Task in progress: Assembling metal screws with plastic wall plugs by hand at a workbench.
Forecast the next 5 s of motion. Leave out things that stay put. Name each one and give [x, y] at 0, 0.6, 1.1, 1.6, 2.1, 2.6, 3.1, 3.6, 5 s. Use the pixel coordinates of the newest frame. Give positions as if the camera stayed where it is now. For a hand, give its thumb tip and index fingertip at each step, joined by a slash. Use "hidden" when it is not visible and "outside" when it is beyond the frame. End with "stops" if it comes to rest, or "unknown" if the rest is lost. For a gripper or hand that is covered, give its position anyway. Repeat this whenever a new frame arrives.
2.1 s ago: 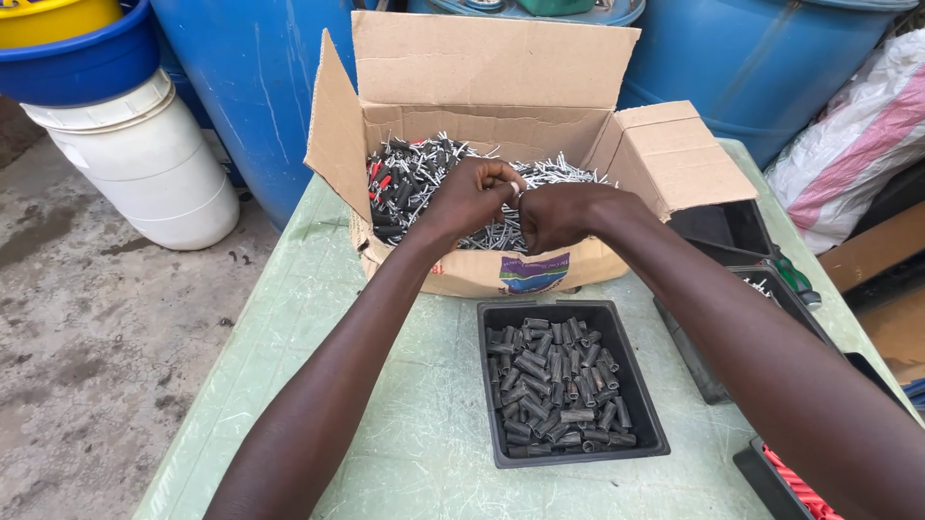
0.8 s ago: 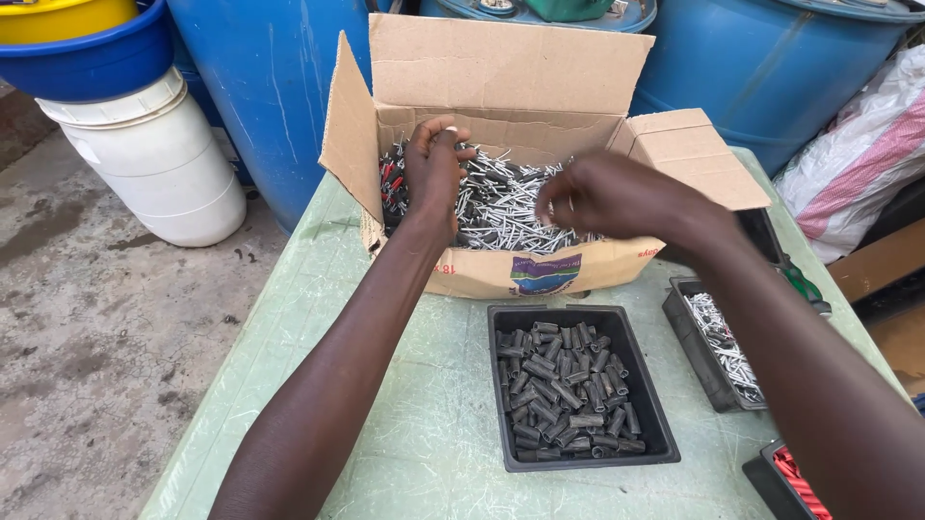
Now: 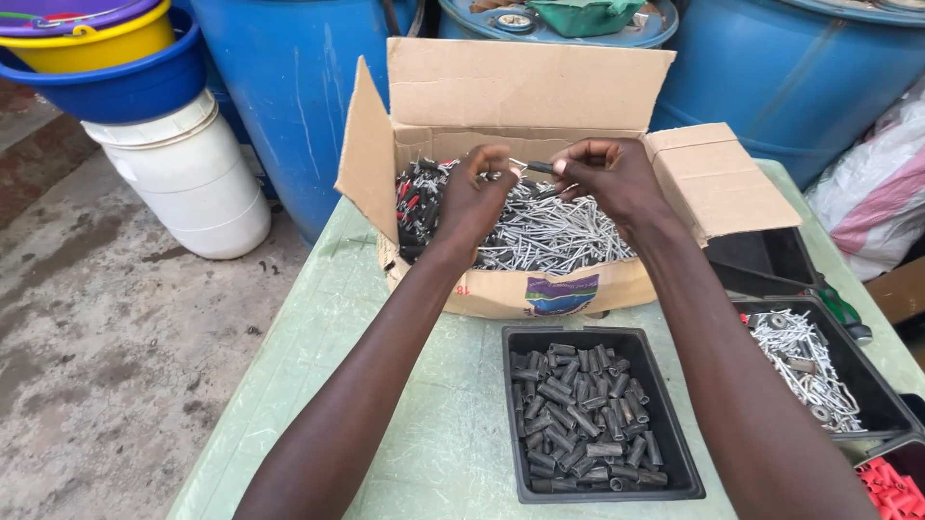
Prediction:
black plastic wall plug: [541, 168] [545, 175] [504, 172] [509, 176] [493, 170] [512, 177] [532, 185] [543, 186] [557, 188]
left hand: [510, 172]/[506, 148] [538, 182]/[544, 168] [501, 181]/[515, 179] [517, 180]/[514, 176] [501, 175]/[502, 166] [510, 179]/[514, 160] [527, 186]/[526, 163] [528, 187]/[531, 177] [541, 194]/[548, 187]
right hand: [554, 167]/[553, 163] [559, 175]/[552, 172] [556, 182]/[549, 173] [535, 199]/[537, 181] [563, 179]/[564, 177] [563, 173]/[573, 178] [541, 190]/[538, 184] [555, 197]/[554, 185] [570, 178]/[565, 175]

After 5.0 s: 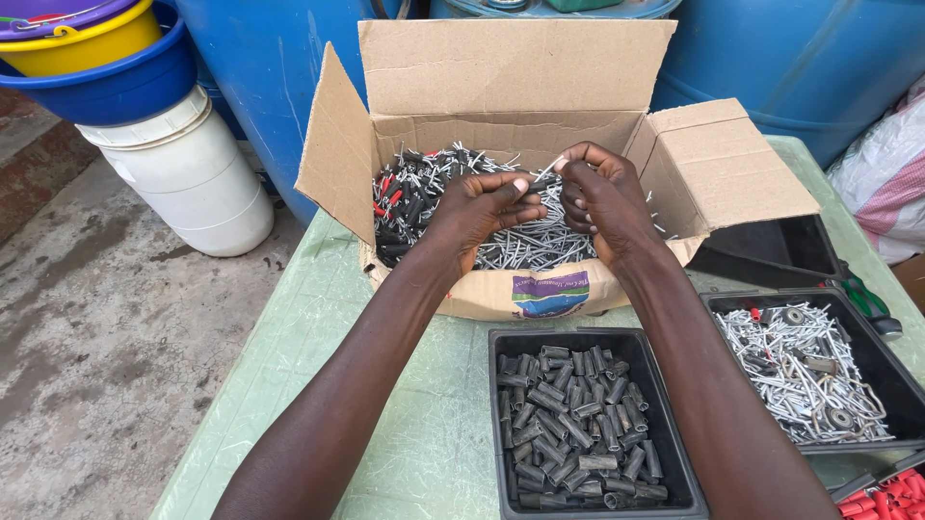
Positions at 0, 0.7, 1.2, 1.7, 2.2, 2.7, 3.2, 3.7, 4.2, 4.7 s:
black plastic wall plug: [543, 179] [527, 181] [527, 180] [544, 182] [501, 160] [511, 149] [507, 153] [513, 156] [507, 155] [497, 149]
small bunch of silver screws: hidden [590, 193] [575, 210] hidden hidden hidden [560, 203] [561, 197] [586, 181] [583, 140]
left hand: [527, 186]/[536, 178] [518, 177]/[518, 171] [512, 183]/[527, 166] [535, 197]/[542, 179] [506, 176]/[517, 168] [524, 164]/[527, 150] [516, 171]/[516, 155] [515, 173]/[517, 156] [508, 173]/[515, 164] [494, 168]/[501, 161]
right hand: [556, 169]/[550, 165] [576, 151]/[573, 177] [542, 173]/[535, 184] [541, 188]/[542, 178] [547, 174]/[537, 171] [524, 182]/[524, 196] [532, 187]/[529, 198] [546, 170]/[535, 181] [574, 142]/[556, 176] [568, 156]/[556, 151]

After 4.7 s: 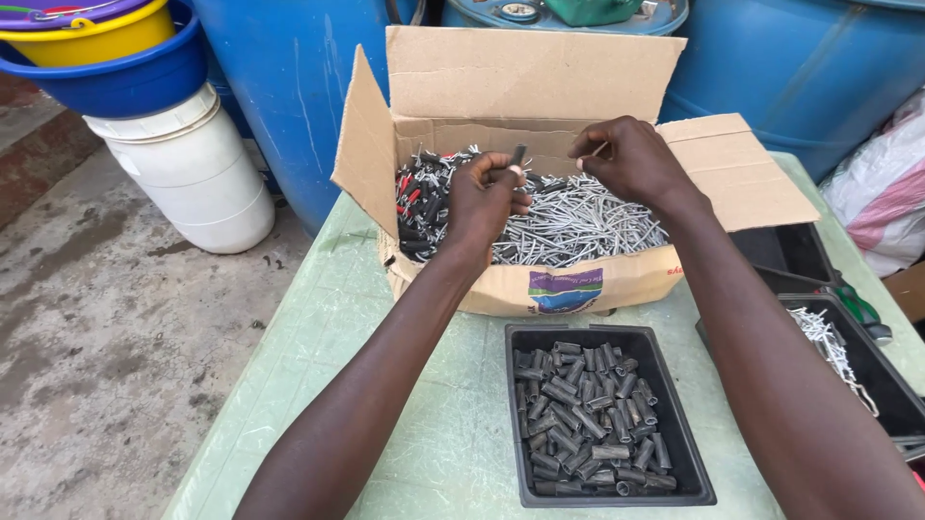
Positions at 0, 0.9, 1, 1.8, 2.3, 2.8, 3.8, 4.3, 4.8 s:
black plastic wall plug: hidden [572, 175] [572, 174] [553, 186] [573, 181] [570, 179] [596, 180] hidden hidden
bent silver metal pins: hidden hidden hidden [540, 187] [542, 177] [544, 166] [545, 166] [562, 169] [566, 173]
left hand: [514, 173]/[520, 167] [514, 182]/[513, 174] [522, 174]/[518, 172] [537, 182]/[540, 205] [529, 181]/[532, 203] [531, 179]/[536, 192] [531, 173]/[538, 193] [549, 177]/[551, 193] [555, 184]/[550, 200]
right hand: [582, 166]/[571, 160] [586, 177]/[576, 180] [589, 185]/[576, 185] [564, 189]/[555, 182] [587, 183]/[575, 180] [576, 182]/[565, 171] [610, 169]/[599, 156] [564, 190]/[564, 187] [876, 143]/[885, 144]

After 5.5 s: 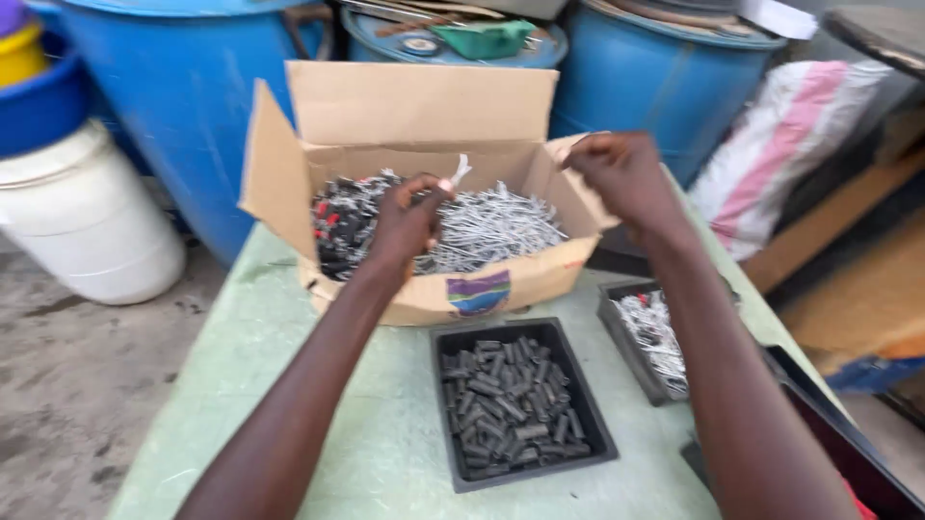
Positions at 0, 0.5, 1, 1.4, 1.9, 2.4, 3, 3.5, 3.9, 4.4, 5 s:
black plastic wall plug: hidden hidden hidden hidden [452, 176] [455, 179] [505, 238] [475, 312] [479, 330] hidden hidden
black plastic wall plug: hidden hidden hidden [497, 184] [484, 172] [468, 178] [492, 243] [463, 315] [466, 337] hidden hidden
bent silver metal pins: [460, 169] [500, 151] hidden hidden hidden hidden hidden hidden hidden hidden hidden
left hand: [449, 188]/[453, 193] [443, 174]/[450, 192] [448, 205]/[454, 187] [455, 198]/[458, 183] [450, 182]/[454, 165] [460, 190]/[459, 171] [447, 205]/[453, 184] [455, 205]/[456, 189] [435, 187]/[432, 175] [355, 162]/[356, 149] [337, 158]/[331, 141]
right hand: [573, 158]/[562, 159] [491, 169]/[495, 173] [520, 164]/[509, 186] [503, 207]/[481, 168] [481, 190]/[471, 150] [471, 192]/[466, 171] [497, 248]/[479, 232] [474, 323]/[448, 312] [475, 346]/[456, 332] [474, 197]/[460, 188] [407, 194]/[381, 184]

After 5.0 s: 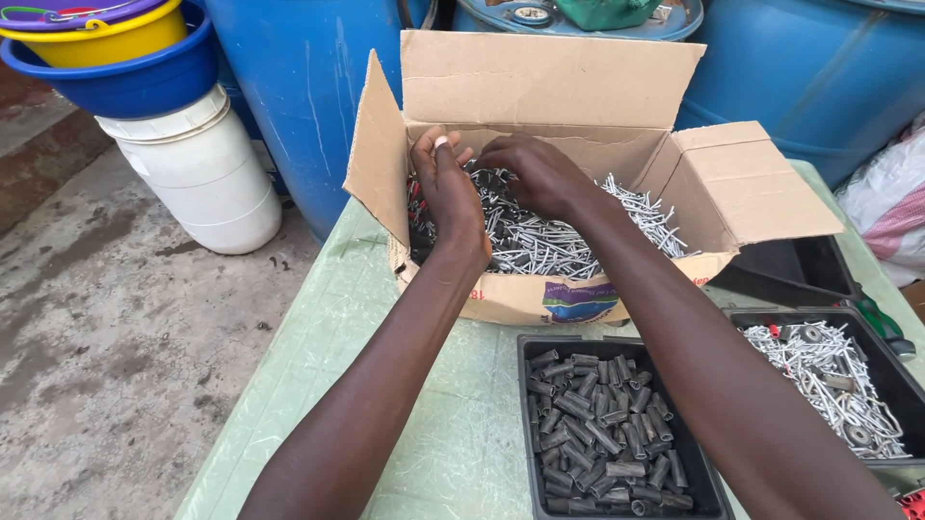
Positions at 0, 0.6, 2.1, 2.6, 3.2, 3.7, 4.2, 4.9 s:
black plastic wall plug: hidden hidden [547, 192] [571, 171] [566, 177] [567, 184] stops
small bunch of silver screws: hidden hidden [555, 212] [560, 161] [553, 167] hidden hidden [565, 173]
left hand: [444, 144]/[438, 125] [454, 151]/[444, 126] [533, 181]/[546, 175] [538, 179]/[549, 169] [564, 176]/[568, 173] [555, 169]/[567, 177] [551, 174]/[565, 179] [561, 186]/[582, 186]
right hand: [510, 188]/[483, 174] [517, 203]/[508, 183] [558, 199]/[555, 191] [584, 187]/[574, 191] [576, 192]/[566, 200] [585, 181]/[572, 186] [562, 203]/[569, 182] [579, 186]/[573, 175]

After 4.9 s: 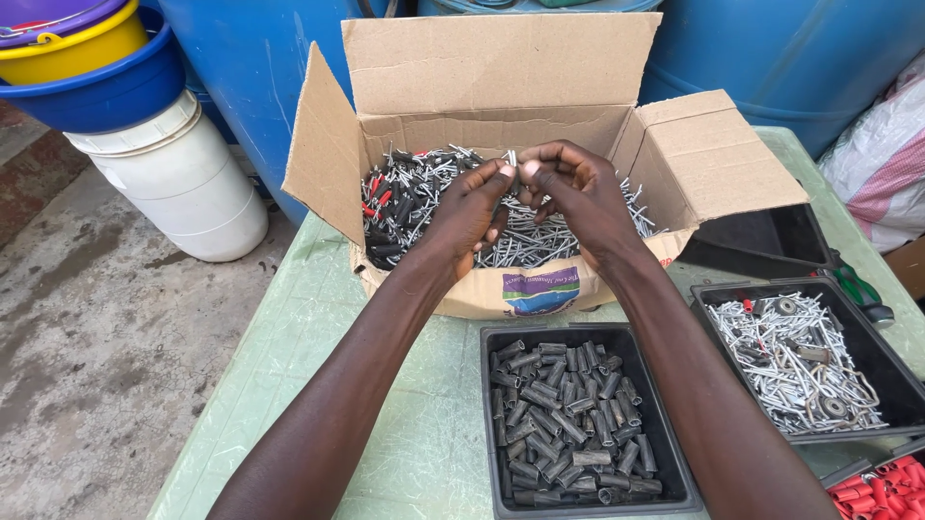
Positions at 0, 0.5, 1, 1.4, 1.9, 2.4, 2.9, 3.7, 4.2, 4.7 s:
black plastic wall plug: [515, 175] [527, 181] [522, 183] [519, 184] [514, 186] hidden hidden hidden [524, 178] [585, 254]
small bunch of silver screws: [510, 157] [529, 175] [578, 184] hidden hidden hidden [529, 197] [547, 201] hidden hidden
left hand: [508, 172]/[531, 170] [517, 187]/[537, 189] [504, 186]/[528, 189] [510, 183]/[512, 180] [503, 153]/[515, 174] [522, 177]/[529, 198] [527, 184]/[530, 202] [510, 163]/[521, 169] [515, 170]/[529, 185] [467, 171]/[508, 163]
right hand: [522, 170]/[519, 160] [532, 173]/[532, 173] [588, 156]/[572, 161] [518, 185]/[514, 186] [525, 183]/[515, 182] [532, 174]/[523, 175] [528, 173]/[514, 174] [530, 168]/[519, 183] [536, 179]/[522, 149] [589, 270]/[556, 258]

